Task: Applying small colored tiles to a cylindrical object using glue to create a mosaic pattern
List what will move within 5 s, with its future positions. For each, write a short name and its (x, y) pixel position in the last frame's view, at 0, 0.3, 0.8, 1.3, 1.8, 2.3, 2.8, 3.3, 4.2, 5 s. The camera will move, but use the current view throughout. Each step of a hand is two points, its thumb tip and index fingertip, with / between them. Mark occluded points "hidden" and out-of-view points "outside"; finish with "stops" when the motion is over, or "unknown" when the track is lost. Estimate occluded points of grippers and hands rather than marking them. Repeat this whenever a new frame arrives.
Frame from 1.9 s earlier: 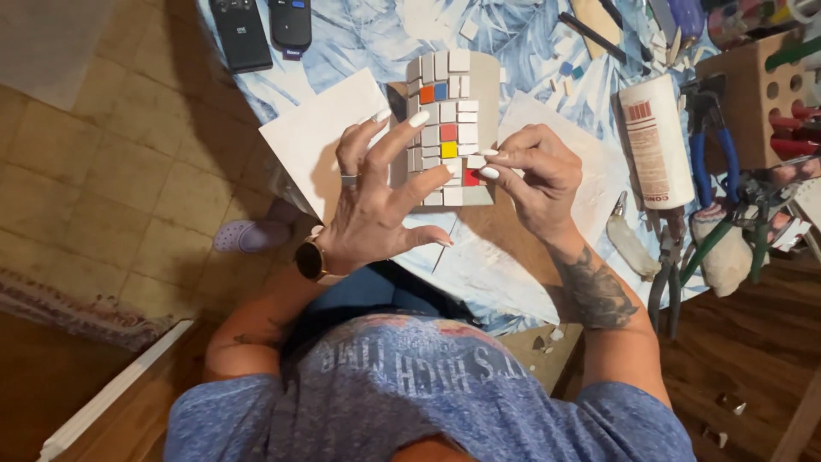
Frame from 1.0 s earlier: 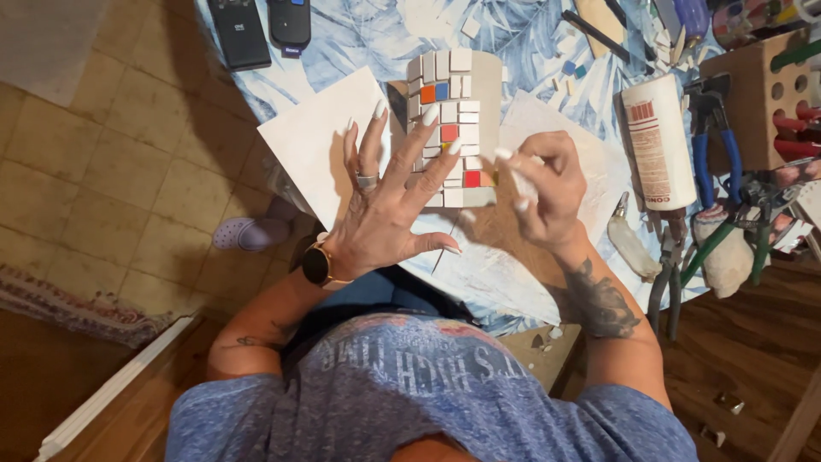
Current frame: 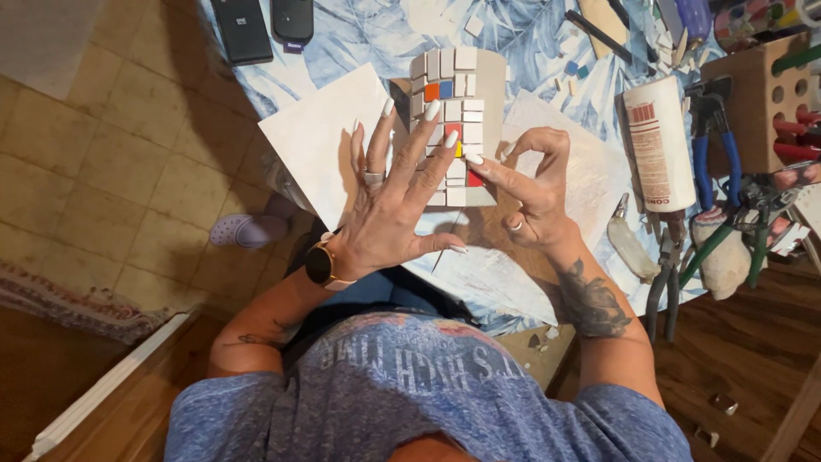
mosaic-tiled cylinder: (458, 128) (456, 128) (458, 127) (458, 127) (457, 128) (456, 128) (458, 127) (466, 139) (478, 174) (473, 174)
left hand: (465, 248)/(454, 144) (464, 247)/(453, 143) (465, 252)/(456, 159) (474, 239)/(449, 131) (472, 237)/(447, 130) (471, 239)/(446, 129) (465, 242)/(436, 133) (449, 221)/(409, 121) (468, 173)/(471, 126) (461, 167)/(447, 112)
right hand: (517, 224)/(475, 158) (512, 226)/(476, 158) (534, 216)/(503, 158) (543, 221)/(478, 170) (532, 216)/(476, 166) (529, 209)/(476, 166) (567, 197)/(511, 147) (507, 19)/(477, 56) (571, 105)/(541, 107) (516, 229)/(506, 220)

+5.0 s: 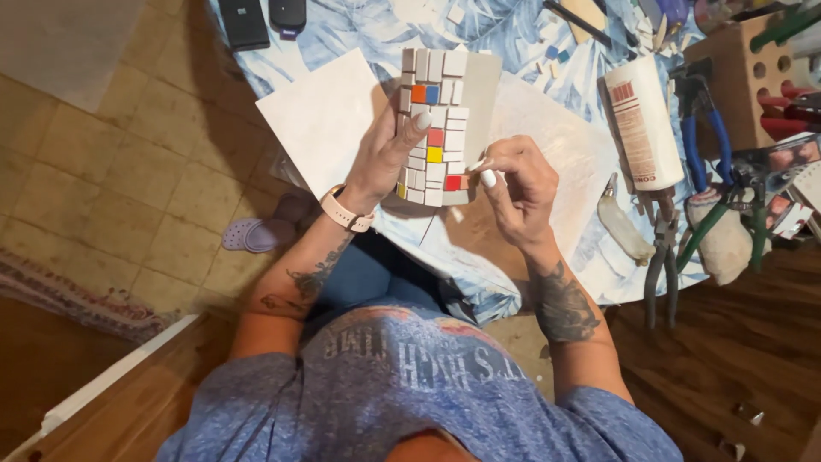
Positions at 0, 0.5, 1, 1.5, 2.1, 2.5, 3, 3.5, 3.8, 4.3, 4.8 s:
left hand: (429, 113)/(423, 75) (434, 128)/(434, 83) (437, 126)/(435, 83) (437, 126)/(432, 81) (437, 126)/(433, 80) (436, 125)/(433, 79) (438, 127)/(430, 77) (438, 126)/(432, 77) (439, 124)/(432, 78) (447, 137)/(442, 83) (440, 131)/(443, 87)
right hand: (486, 176)/(478, 170) (476, 194)/(469, 181) (460, 184)/(459, 171) (461, 192)/(460, 172) (461, 190)/(463, 171) (464, 197)/(464, 175) (487, 192)/(479, 171) (484, 184)/(477, 170) (485, 182)/(478, 168) (563, 155)/(539, 151) (510, 172)/(493, 166)

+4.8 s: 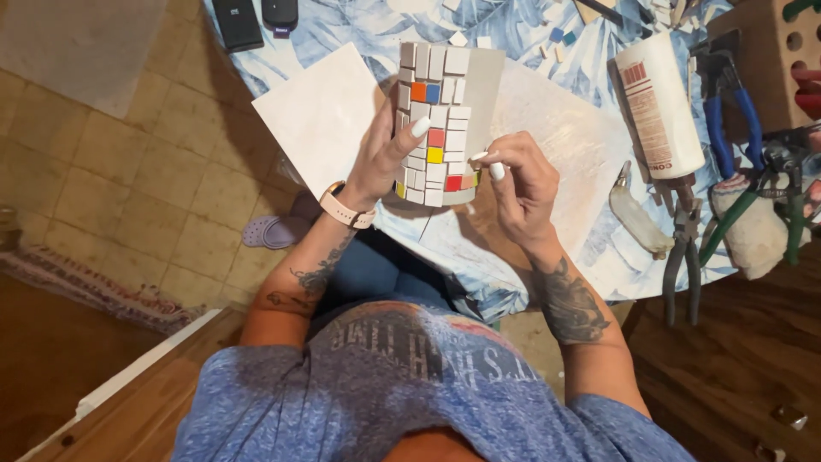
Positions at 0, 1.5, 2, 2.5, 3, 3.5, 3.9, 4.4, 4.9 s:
mosaic-tiled cylinder: (446, 124) (445, 124) (445, 125) (446, 125) (440, 125) (434, 131) (435, 136) (434, 146) (427, 143)
white glue bottle: (659, 110) (659, 110) (659, 110) (659, 110) (659, 110) (656, 112) (755, 67) (643, 182) (639, 195)
left hand: (424, 125)/(430, 79) (421, 122)/(427, 77) (421, 124)/(427, 77) (422, 125)/(425, 78) (415, 120)/(422, 74) (408, 122)/(420, 82) (405, 124)/(431, 104) (402, 127)/(423, 103) (397, 129)/(425, 107)
right hand: (497, 166)/(481, 160) (490, 162)/(475, 160) (490, 162)/(474, 159) (489, 162)/(474, 160) (526, 156)/(513, 146) (645, 137)/(686, 129) (683, 113)/(720, 91) (590, 225)/(658, 127) (620, 226)/(641, 144)

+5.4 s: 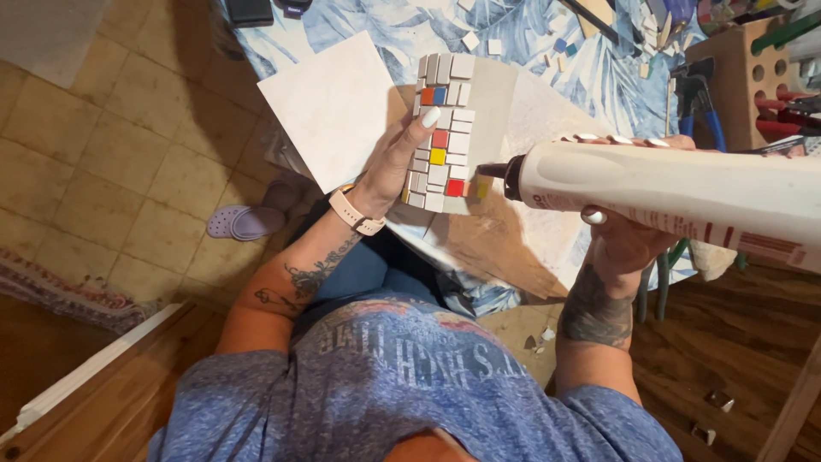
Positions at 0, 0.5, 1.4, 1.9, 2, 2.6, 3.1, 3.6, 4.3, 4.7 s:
white glue bottle: (667, 195) (666, 196) (668, 201) (675, 193) (674, 197) (725, 104) (696, 128) (675, 137) stops
small white square tile: (495, 46) (495, 46) (495, 46) (495, 46) (495, 46) (495, 46) (495, 46) (495, 46) (501, 161) (484, 167)
right hand: (649, 221)/(665, 155) (659, 216)/(706, 160) (666, 219)/(709, 161) (685, 198)/(705, 154) (676, 209)/(706, 157) (696, 137)/(702, 89) (655, 142)/(716, 125) (547, 65)/(554, 36) (507, 166)/(522, 144) (479, 173)/(497, 152)

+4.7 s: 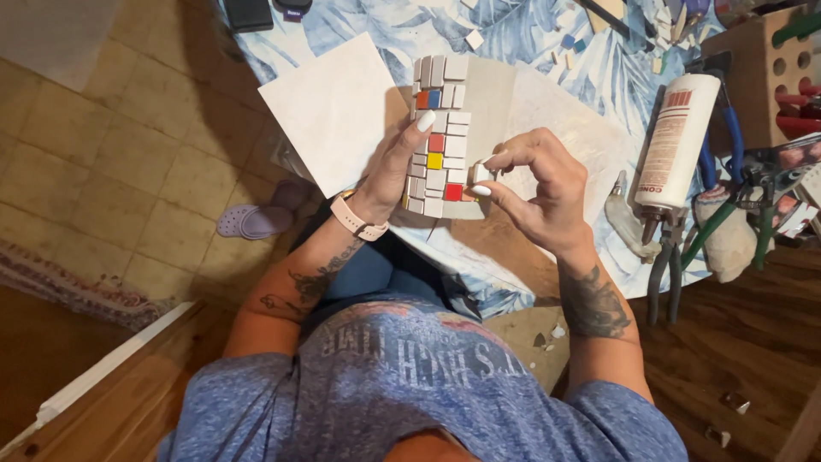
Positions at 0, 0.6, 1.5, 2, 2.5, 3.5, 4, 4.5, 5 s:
right hand: (476, 182)/(493, 162) (507, 241)/(485, 178) (491, 237)/(477, 174) (489, 235)/(477, 174) (488, 234)/(480, 174) (485, 228)/(480, 174) (485, 227)/(479, 173) (483, 224)/(479, 173) (569, 228)/(582, 148)

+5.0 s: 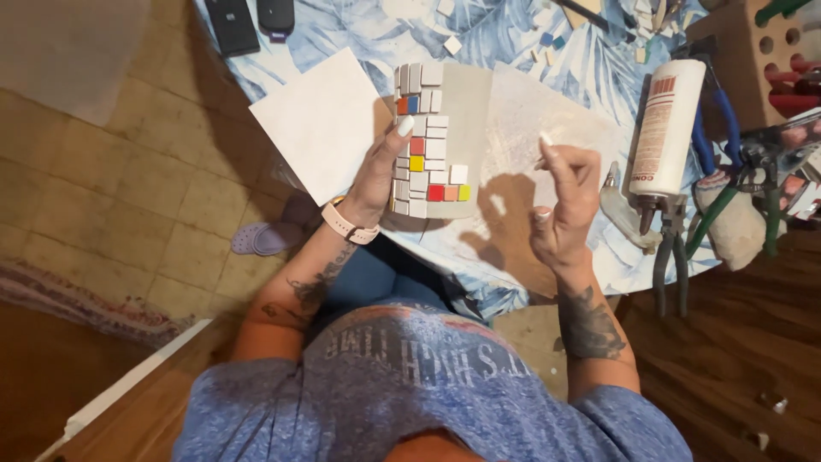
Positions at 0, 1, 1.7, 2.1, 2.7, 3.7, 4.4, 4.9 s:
mosaic-tiled cylinder: (440, 141) (438, 146) (445, 155) (443, 156) (447, 159) (444, 154) stops
small white square tile: (459, 175) (458, 177) (464, 189) (464, 192) (466, 196) (466, 189) stops
left hand: (411, 123)/(434, 104) (407, 129)/(435, 109) (412, 139)/(432, 102) (415, 140)/(431, 102) (413, 145)/(430, 109) (418, 143)/(428, 106) (416, 143)/(427, 106) (389, 133)/(426, 116)
right hand: (541, 218)/(549, 141) (525, 218)/(517, 185) (480, 256)/(496, 197) (492, 254)/(507, 185) (500, 238)/(496, 193) (611, 163)/(631, 144) (575, 164)/(585, 148) (569, 165)/(577, 151)

